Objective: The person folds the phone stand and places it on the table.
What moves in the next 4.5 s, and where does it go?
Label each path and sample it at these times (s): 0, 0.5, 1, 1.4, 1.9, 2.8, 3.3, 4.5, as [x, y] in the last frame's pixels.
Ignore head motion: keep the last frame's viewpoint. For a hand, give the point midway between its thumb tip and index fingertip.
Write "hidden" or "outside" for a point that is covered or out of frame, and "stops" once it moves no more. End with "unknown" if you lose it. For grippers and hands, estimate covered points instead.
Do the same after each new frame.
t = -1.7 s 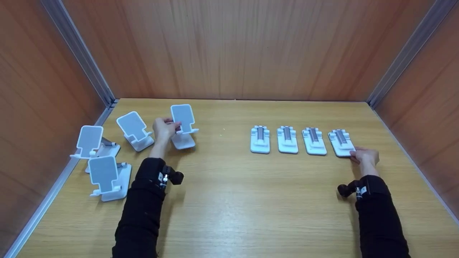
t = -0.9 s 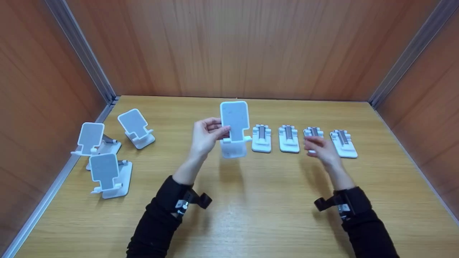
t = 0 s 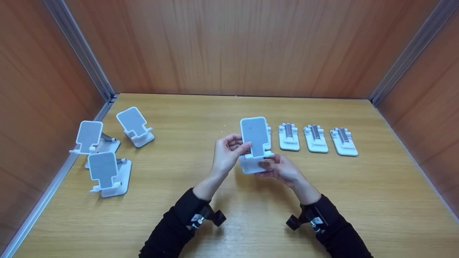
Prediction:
left hand: [246, 142] [246, 145] [243, 139] [242, 134] [248, 126] [249, 146] [249, 155] [249, 147]
right hand: [256, 159] [258, 159] [255, 162] [256, 162] [259, 159] [262, 157] [260, 160] [266, 151]

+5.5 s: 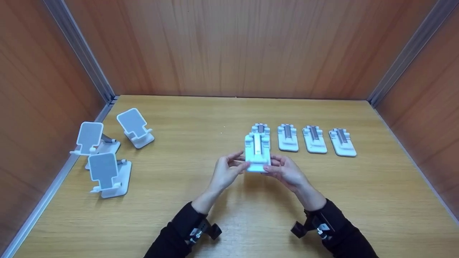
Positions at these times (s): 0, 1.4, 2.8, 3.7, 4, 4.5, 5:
white folding phone stand: [257, 153] [263, 173] [264, 178] stops
white folding phone stand: [109, 176] [109, 175] [222, 148] [247, 147] [244, 150] stops
left hand: [242, 157] [93, 162] [210, 143] [238, 147] [233, 144] [226, 140] [230, 139]
right hand: [260, 161] [263, 182] [242, 163] [248, 157] [242, 159] [240, 161] [243, 158]

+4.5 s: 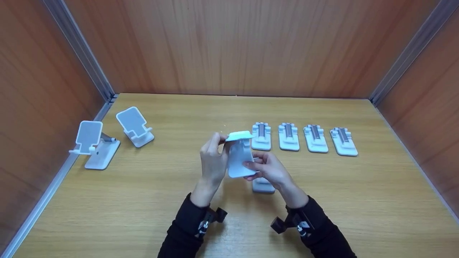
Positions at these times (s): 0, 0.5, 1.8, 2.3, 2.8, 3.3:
white folding phone stand: [240, 153] [242, 153] [252, 144] [258, 139] stops
left hand: [226, 139] [230, 139] [240, 151] [243, 144] stops
right hand: [240, 161] [243, 157] [256, 147] [262, 143] stops

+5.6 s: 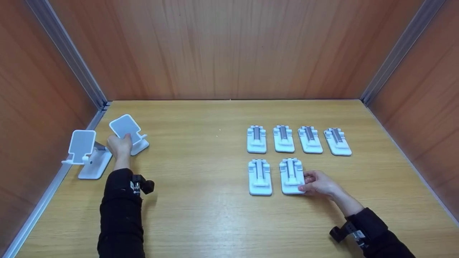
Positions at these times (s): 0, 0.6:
white folding phone stand: [129, 135] [142, 131]
left hand: [120, 136] [133, 129]

